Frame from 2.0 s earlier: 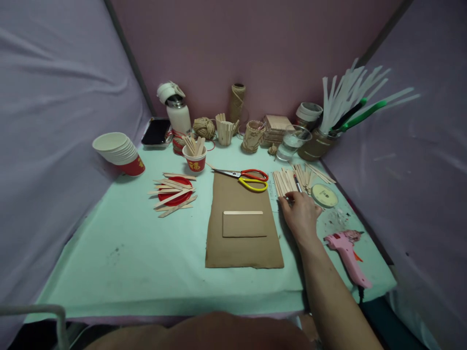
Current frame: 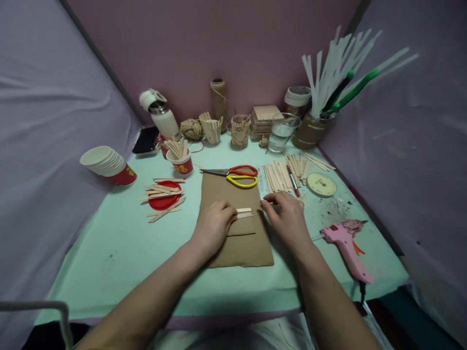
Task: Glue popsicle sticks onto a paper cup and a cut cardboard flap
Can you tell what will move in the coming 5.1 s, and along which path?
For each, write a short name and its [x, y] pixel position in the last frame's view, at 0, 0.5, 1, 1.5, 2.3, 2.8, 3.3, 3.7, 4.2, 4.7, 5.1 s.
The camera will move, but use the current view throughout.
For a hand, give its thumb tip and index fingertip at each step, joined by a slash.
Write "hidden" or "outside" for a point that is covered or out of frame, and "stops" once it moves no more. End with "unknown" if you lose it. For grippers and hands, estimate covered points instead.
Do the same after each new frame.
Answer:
left hand: [235, 213]/[237, 218] [219, 221]/[218, 211] [216, 219]/[220, 212] [215, 216]/[219, 215] [214, 214]/[220, 215] [214, 213]/[220, 215] [213, 216]/[219, 213] [216, 214]/[220, 215] [216, 214]/[219, 215] [214, 212]/[219, 211] [220, 220]/[220, 209]
right hand: [264, 200]/[264, 202] [261, 208]/[259, 210] [254, 213]/[256, 218] [250, 215]/[256, 222] [252, 214]/[253, 220] [252, 213]/[253, 219] [252, 213]/[254, 219] [252, 212]/[254, 219] [251, 212]/[254, 219] [259, 206]/[259, 211] [252, 212]/[253, 210]

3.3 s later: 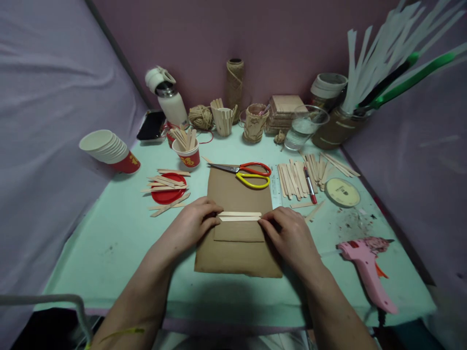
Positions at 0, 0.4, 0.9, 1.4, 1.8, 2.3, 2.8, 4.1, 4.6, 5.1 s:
left hand: [219, 217]/[225, 213] [223, 215]/[226, 215] [223, 215]/[226, 215] [220, 212]/[225, 211] [226, 222]/[227, 209] [228, 232]/[225, 216] [227, 225]/[228, 209] [226, 215]/[228, 208] stops
right hand: [263, 218]/[263, 224] [262, 217]/[264, 224] [262, 217]/[264, 224] [271, 211]/[270, 216] [263, 217]/[263, 214] [257, 221]/[257, 210] [258, 218]/[258, 206] [262, 215]/[259, 209] stops

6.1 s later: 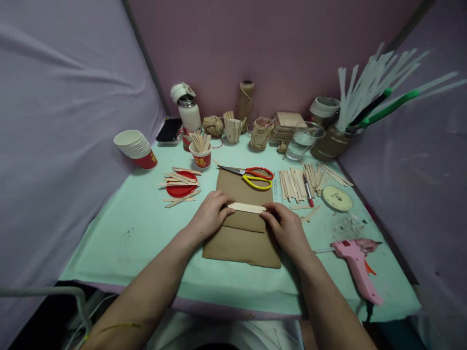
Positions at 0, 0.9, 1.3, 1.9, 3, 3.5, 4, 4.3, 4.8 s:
pink hot glue gun: [356, 260] [356, 260] [356, 260] [356, 260] [356, 260] [354, 253] [368, 252] [375, 251] [313, 240]
popsicle stick with angled ends: [246, 208] [246, 201] [228, 185] [184, 181] stops
popsicle stick with rounded ends: hidden hidden hidden hidden [240, 201] [229, 191] [231, 193] [233, 195] [241, 207]
left hand: [233, 207]/[236, 204] [232, 201]/[233, 205] [214, 188]/[217, 189] [185, 179]/[185, 177] [247, 202]/[241, 203] [232, 190]/[230, 190] [235, 191]/[234, 192] [236, 194]/[236, 194] [244, 207]/[243, 207]
right hand: [264, 211]/[262, 209] [267, 208]/[263, 210] [269, 207]/[266, 209] [290, 197]/[292, 200] [246, 224]/[245, 232] [339, 246]/[350, 242] unknown

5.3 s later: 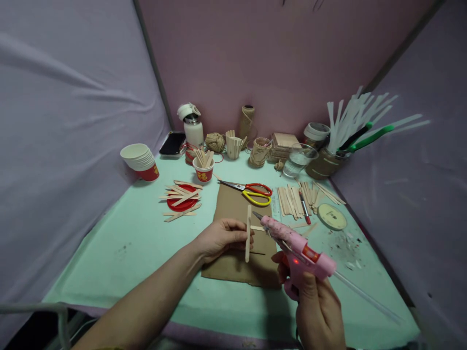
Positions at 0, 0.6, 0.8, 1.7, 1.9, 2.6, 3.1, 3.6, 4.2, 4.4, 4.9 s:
pink hot glue gun: [299, 254] [296, 251] [295, 251] [295, 252] [295, 252] [286, 262] [284, 261] [285, 262] [288, 266] [322, 269] [344, 275]
popsicle stick with rounded ends: [248, 233] [249, 234] [249, 234] [249, 233] [249, 234] [238, 215] [237, 214] [238, 215] [236, 215] [238, 212] [252, 230]
left hand: [252, 236]/[250, 234] [255, 237]/[250, 236] [254, 237]/[250, 236] [255, 237]/[251, 235] [254, 236]/[250, 235] [243, 218]/[240, 217] [242, 219]/[240, 217] [242, 219]/[239, 217] [241, 216]/[238, 215] [243, 215]/[239, 215] [246, 229]/[247, 228]
right hand: [299, 269]/[278, 261] [301, 265]/[279, 262] [301, 265]/[279, 262] [300, 266]/[279, 266] [300, 267]/[280, 268] [292, 278]/[272, 271] [289, 282]/[272, 277] [290, 282]/[274, 282] [295, 285]/[280, 280] [323, 287]/[315, 273] [340, 275]/[347, 266]

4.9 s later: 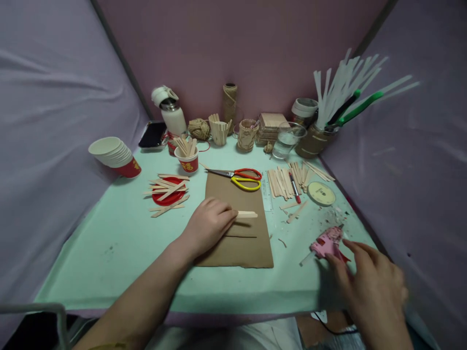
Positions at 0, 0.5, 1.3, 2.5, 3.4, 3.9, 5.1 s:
small cardboard flap with attached stick: [238, 227] [238, 227] [230, 222] [230, 225] [225, 225] [226, 226] [236, 221]
left hand: [234, 216]/[236, 215] [233, 217]/[235, 219] [213, 227]/[218, 211] [216, 227]/[219, 212] [212, 219]/[215, 211] [224, 216]/[225, 218] [226, 214]/[226, 217]
right hand: [327, 249]/[334, 239] [253, 219]/[251, 219] [260, 218]/[259, 219] [257, 216]/[254, 218] [255, 216]/[257, 223] [255, 215]/[257, 222] [260, 219]/[258, 219]

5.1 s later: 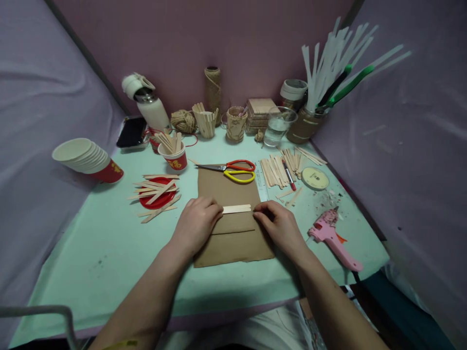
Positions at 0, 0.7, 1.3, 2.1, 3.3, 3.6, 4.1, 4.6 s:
left hand: [222, 211]/[222, 214] [222, 211]/[223, 213] [204, 211]/[207, 212] [230, 235]/[225, 215] [217, 228]/[210, 207] stops
right hand: [258, 211]/[255, 212] [256, 210]/[254, 211] [256, 214]/[252, 207] [250, 219]/[246, 209] [253, 222]/[250, 207] [249, 224]/[249, 206] [243, 226]/[247, 205] [245, 226]/[251, 208]

